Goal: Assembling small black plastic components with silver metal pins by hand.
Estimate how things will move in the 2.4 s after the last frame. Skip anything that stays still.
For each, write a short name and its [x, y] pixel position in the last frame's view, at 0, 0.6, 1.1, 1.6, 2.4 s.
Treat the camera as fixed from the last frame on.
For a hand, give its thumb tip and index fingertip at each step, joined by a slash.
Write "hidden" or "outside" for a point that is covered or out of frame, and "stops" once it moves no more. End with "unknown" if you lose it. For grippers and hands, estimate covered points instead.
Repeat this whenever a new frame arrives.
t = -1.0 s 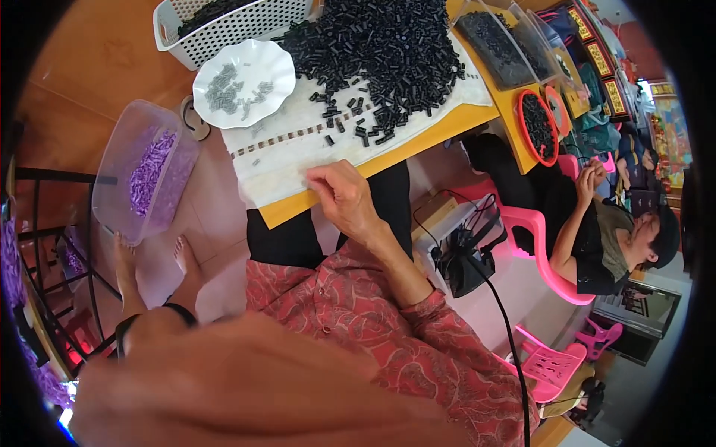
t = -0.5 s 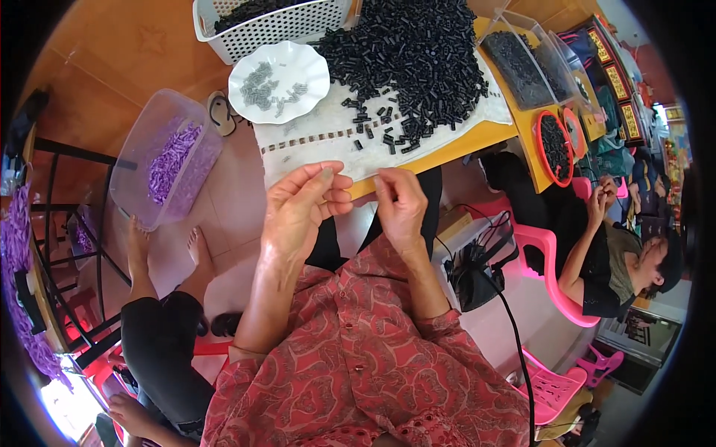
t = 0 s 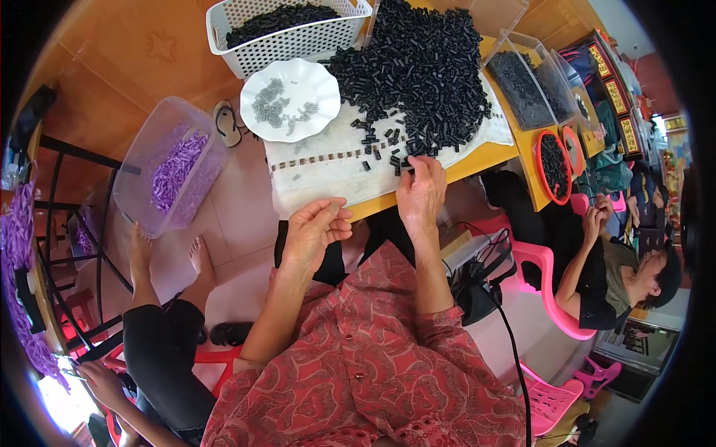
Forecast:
small bunch of black plastic components: [405, 163] [380, 164] stops
right hand: [409, 173]/[413, 160] [414, 165]/[414, 157] [427, 157]/[424, 136] [399, 151]/[391, 139] [412, 164]/[409, 154]

